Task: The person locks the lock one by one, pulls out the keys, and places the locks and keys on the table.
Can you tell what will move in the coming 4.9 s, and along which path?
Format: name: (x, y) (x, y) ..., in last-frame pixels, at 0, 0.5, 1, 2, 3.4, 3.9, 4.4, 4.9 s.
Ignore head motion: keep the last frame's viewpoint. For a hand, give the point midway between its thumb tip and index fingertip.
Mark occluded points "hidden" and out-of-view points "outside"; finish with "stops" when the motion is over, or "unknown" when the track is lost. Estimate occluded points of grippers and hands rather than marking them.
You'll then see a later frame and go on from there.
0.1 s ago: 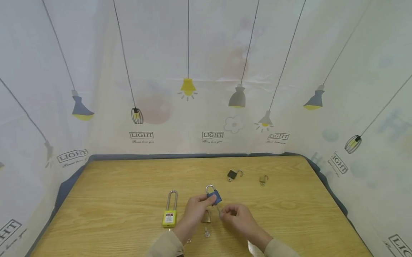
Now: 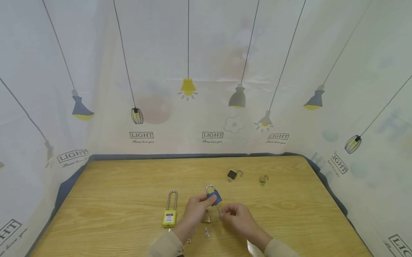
blue padlock: (214, 197) (214, 197) (214, 200) (223, 212) stops
silver key of blue padlock: (220, 211) (220, 213) (223, 216) (232, 205) (232, 214) (226, 227) (223, 230) (223, 230)
left hand: (216, 193) (216, 193) (217, 197) (223, 212) (219, 206) (208, 196) stops
right hand: (220, 211) (221, 212) (224, 212) (231, 204) (231, 212) (227, 225) stops

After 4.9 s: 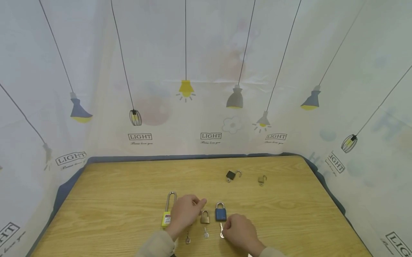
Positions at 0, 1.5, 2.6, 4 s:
right hand: (224, 228) (234, 188) (230, 176) (230, 177)

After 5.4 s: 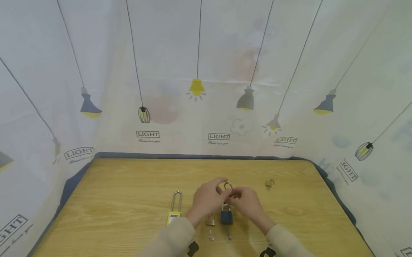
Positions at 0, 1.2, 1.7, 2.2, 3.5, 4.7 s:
black padlock: (229, 194) (226, 202) (226, 202) (226, 202) (224, 203) (223, 206)
left hand: (229, 182) (226, 187) (226, 187) (226, 190) (224, 190) (222, 193)
right hand: (225, 193) (224, 199) (224, 198) (225, 199) (223, 199) (221, 203)

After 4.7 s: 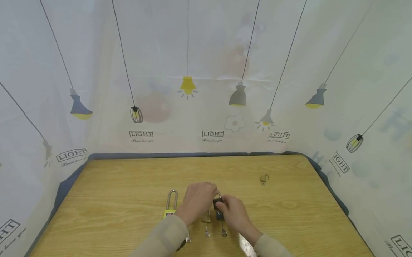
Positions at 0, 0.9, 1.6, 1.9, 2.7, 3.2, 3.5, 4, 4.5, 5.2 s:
black padlock: (218, 203) (220, 205) (223, 200) (226, 195) (228, 197) (228, 197) (228, 198) (228, 198) (228, 197) (229, 194)
left hand: (217, 190) (218, 194) (219, 191) (224, 202) (230, 203) (230, 203) (230, 204) (230, 204) (230, 204) (230, 209)
right hand: (216, 199) (217, 201) (221, 197) (224, 193) (226, 194) stops

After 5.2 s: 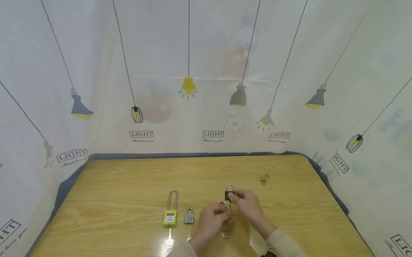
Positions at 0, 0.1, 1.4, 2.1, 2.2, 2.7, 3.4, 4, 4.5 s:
black padlock: (229, 194) (229, 194) (234, 199) (235, 208) stops
silver key of black padlock: (230, 207) (230, 207) (235, 221) (239, 231) (240, 232) (242, 231) (241, 227) stops
left hand: (230, 209) (231, 210) (236, 220) (239, 231) (240, 231) (241, 231) (239, 227) stops
right hand: (228, 192) (228, 192) (236, 195) (235, 205) (236, 205) (238, 206) (238, 206) (241, 202) (244, 199)

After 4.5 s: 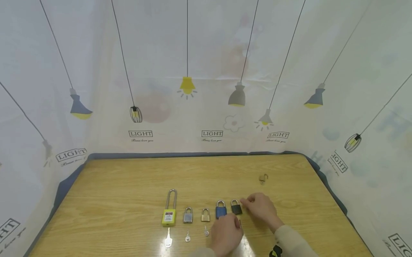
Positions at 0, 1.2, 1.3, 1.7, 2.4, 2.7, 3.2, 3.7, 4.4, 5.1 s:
left hand: (238, 224) (236, 218) (232, 216) (216, 204) (196, 200) (193, 200) (195, 200) (196, 203) (196, 204) (199, 201)
right hand: (242, 199) (243, 196) (244, 195) (249, 191) (263, 178) (262, 179) (261, 177) (263, 177) (261, 178) (254, 178)

